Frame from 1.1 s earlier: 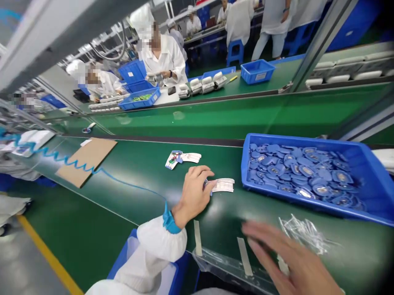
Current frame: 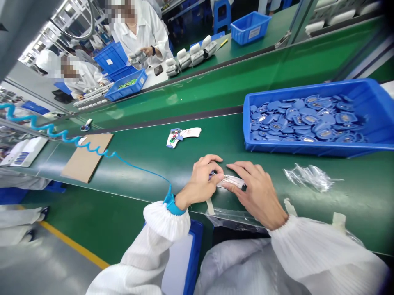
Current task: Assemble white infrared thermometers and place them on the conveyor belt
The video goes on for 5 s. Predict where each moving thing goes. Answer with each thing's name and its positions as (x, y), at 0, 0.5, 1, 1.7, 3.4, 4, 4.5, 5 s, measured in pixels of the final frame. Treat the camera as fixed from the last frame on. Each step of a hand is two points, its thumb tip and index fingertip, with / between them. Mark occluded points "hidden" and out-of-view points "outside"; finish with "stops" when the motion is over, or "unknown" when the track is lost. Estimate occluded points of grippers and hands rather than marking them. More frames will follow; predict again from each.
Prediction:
white infrared thermometer body: (224, 179) (219, 181) (219, 181) (212, 181) (253, 186) (251, 184) (243, 192) (251, 191)
white thermometer cover shell: hidden hidden hidden hidden hidden hidden (246, 186) (247, 195)
left hand: (220, 176)/(222, 178) (212, 177)/(216, 182) (213, 176)/(216, 182) (206, 175)/(200, 161) (247, 183)/(246, 181) (246, 181)/(245, 181) (249, 193)/(242, 182) (255, 204)/(247, 185)
right hand: (224, 180)/(225, 171) (226, 188)/(222, 175) (225, 187)/(221, 176) (220, 178)/(221, 175) unknown

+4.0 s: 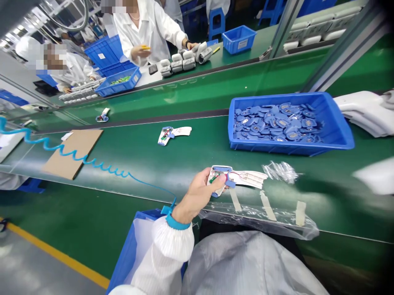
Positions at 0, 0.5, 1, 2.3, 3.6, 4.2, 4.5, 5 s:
white infrared thermometer body: (233, 178) (229, 186) (232, 185) (207, 178) (181, 141) (290, 207) hidden (241, 182)
white thermometer cover shell: hidden (228, 180) (229, 188) (208, 180) (205, 159) (240, 185) (255, 191) (236, 183)
small blue battery cap: hidden hidden hidden hidden (220, 150) (259, 170) (278, 185) (265, 185)
left hand: (228, 174)/(228, 175) (230, 185)/(225, 176) (234, 195)/(229, 179) (201, 182)/(202, 176) (208, 163)/(214, 154) (249, 183)/(245, 170) (268, 198)/(265, 182) (243, 188)/(230, 184)

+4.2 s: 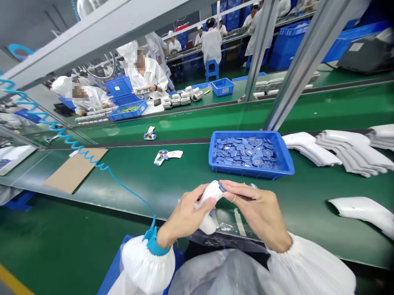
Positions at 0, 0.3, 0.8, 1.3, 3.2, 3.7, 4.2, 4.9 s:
white infrared thermometer body: (209, 201) (222, 218) (203, 193) (199, 182) (179, 170) (159, 119) stops
white infrared thermometer body: (150, 134) (150, 134) (150, 134) (150, 134) (150, 134) (194, 127) (187, 122) (202, 178)
white thermometer cover shell: (210, 199) (219, 203) (212, 200) (207, 194) (187, 182) hidden hidden hidden
small blue battery cap: (222, 187) (233, 199) (230, 200) (227, 201) hidden hidden hidden hidden
left hand: (215, 197)/(217, 188) (225, 208)/(228, 197) (217, 203)/(209, 201) (202, 176)/(197, 186) (194, 166)/(189, 170) unknown
right hand: (223, 191)/(221, 185) (230, 204)/(228, 190) (221, 202)/(217, 197) (217, 195)/(214, 193) (188, 174)/(192, 186) (194, 131)/(197, 128) (194, 144)/(199, 150) (233, 195)/(236, 201)

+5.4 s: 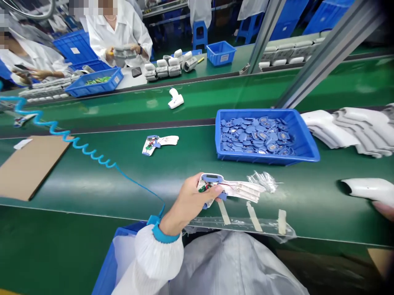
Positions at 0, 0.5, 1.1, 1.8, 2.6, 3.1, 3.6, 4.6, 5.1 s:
white infrared thermometer body: (227, 188) (223, 192) (217, 190) (205, 196) (191, 176) (200, 179) (214, 182) (206, 193) (188, 188)
white thermometer cover shell: (318, 201) (267, 200) (214, 191) (207, 193) (193, 177) (201, 179) (213, 182) (206, 190) (192, 187)
small blue battery cap: hidden hidden hidden hidden hidden (231, 144) (230, 169) (235, 205) hidden
left hand: (226, 185)/(219, 182) (214, 169)/(224, 187) (227, 198)/(215, 190) (219, 193)/(214, 184) (189, 180)/(188, 173) (208, 170)/(206, 174) (220, 184)/(221, 173) (201, 179)/(199, 181) (188, 162)/(185, 177)

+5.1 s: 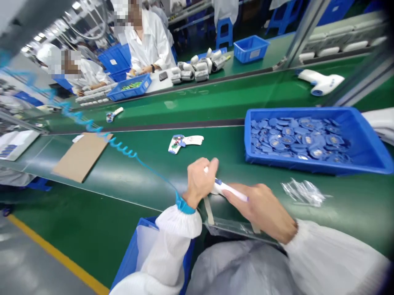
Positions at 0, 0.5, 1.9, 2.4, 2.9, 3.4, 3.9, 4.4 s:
white infrared thermometer body: (185, 142) (183, 143) (254, 187) (257, 200) (248, 195) (250, 197) (253, 197) (246, 195)
white infrared thermometer body: (222, 187) (216, 94) stops
white thermometer cover shell: hidden hidden outside (350, 155) (293, 179) (245, 199) stops
left hand: (215, 163)/(212, 178) (156, 107)/(153, 112) (254, 193)/(248, 186) (256, 197)/(248, 193) (244, 177)/(249, 193) (263, 208)/(255, 193) (250, 209)/(254, 204) (243, 206)/(240, 202)
right hand: (225, 192)/(228, 199) (194, 144)/(195, 138) (349, 214)/(354, 208) unknown

